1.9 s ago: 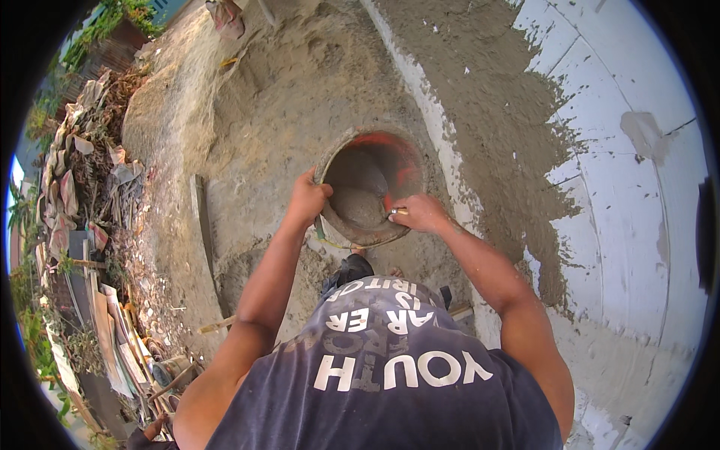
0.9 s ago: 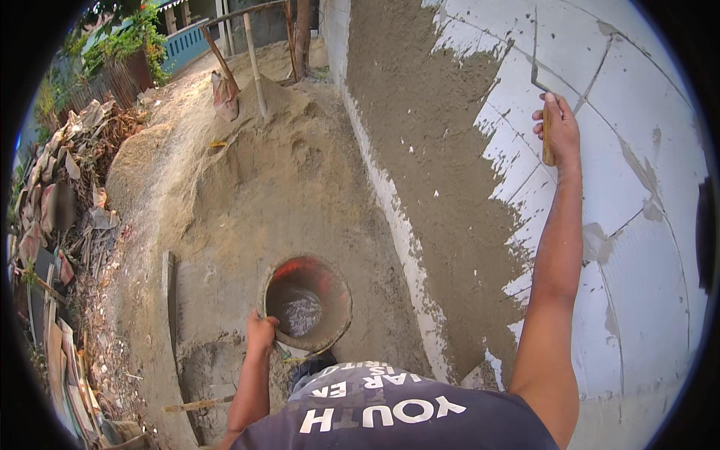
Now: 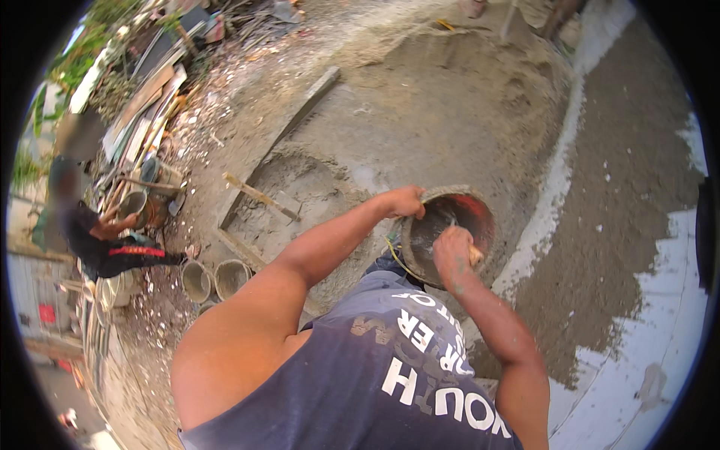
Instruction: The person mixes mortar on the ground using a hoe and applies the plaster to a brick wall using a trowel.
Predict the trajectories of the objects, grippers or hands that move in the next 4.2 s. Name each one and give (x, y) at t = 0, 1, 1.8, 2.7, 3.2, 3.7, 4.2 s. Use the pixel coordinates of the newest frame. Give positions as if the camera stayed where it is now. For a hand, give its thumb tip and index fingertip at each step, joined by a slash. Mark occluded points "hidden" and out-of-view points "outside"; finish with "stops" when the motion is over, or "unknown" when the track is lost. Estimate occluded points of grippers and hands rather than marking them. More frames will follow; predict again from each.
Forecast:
orange mortar bucket: (448, 234) (441, 234) (453, 229) (493, 162) (493, 116) (522, 119) (544, 139)
wooden-handled trowel: (454, 227) (455, 259) (497, 225) (508, 191) hidden (562, 157) (526, 166)
left hand: (420, 214)/(431, 203) (413, 222)/(421, 201) (419, 225)/(432, 197) (463, 153)/(468, 137) (462, 108)/(467, 95) (493, 106)/(496, 95) (516, 118)/(528, 105)
right hand: (447, 245)/(453, 242) (464, 257)/(468, 256) (489, 229)/(493, 226) (517, 206)/(521, 206) unknown

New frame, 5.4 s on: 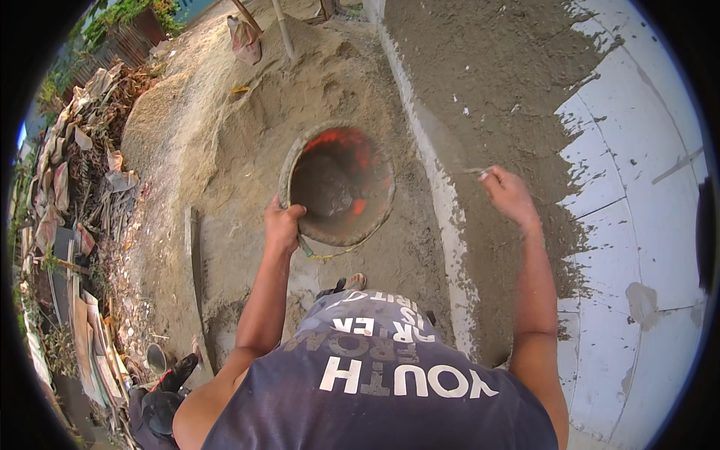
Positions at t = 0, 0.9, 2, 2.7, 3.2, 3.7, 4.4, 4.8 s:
orange mortar bucket: (339, 187) (354, 155) (305, 176) (313, 161) (333, 111) (342, 99) (301, 152) (263, 198)
wooden-handled trowel: (470, 170) (402, 136) (365, 102) (482, 81) (361, 126) (393, 96) (320, 145) outside
left hand: (302, 208)/(298, 188) (314, 177)/(312, 158) (281, 199)/(271, 186) (284, 183)/(279, 168) (294, 140)/(293, 125) (309, 121)/(301, 96) (267, 155)/(264, 162) (238, 207)/(230, 211)
right hand: (484, 177)/(485, 177) (398, 149)/(399, 143) (386, 103)/(396, 107) (488, 81)/(487, 91) (370, 126)/(370, 115) (386, 103)/(388, 100) (340, 155)/(343, 145) outside

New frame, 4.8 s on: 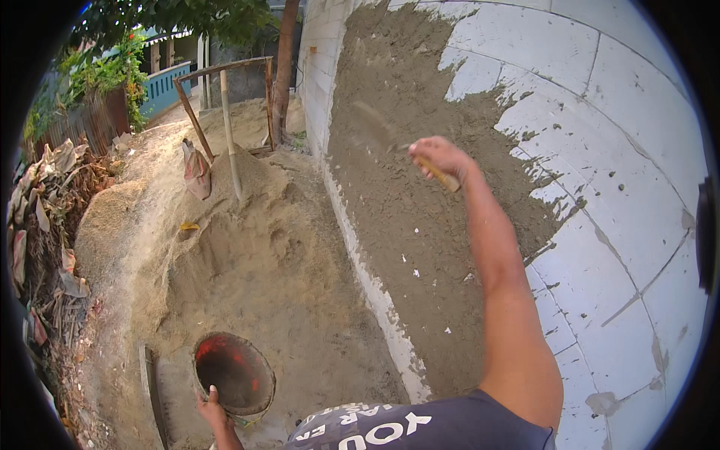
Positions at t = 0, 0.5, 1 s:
orange mortar bucket: (234, 375) (249, 340) (258, 248)
wooden-handled trowel: (402, 147) (399, 274) (282, 234)
left hand: (212, 386)/(202, 383) (228, 352)/(221, 345) (232, 270)/(229, 256)
right hand: (415, 148)/(416, 156) (403, 271)/(402, 278) (289, 259)/(288, 248)

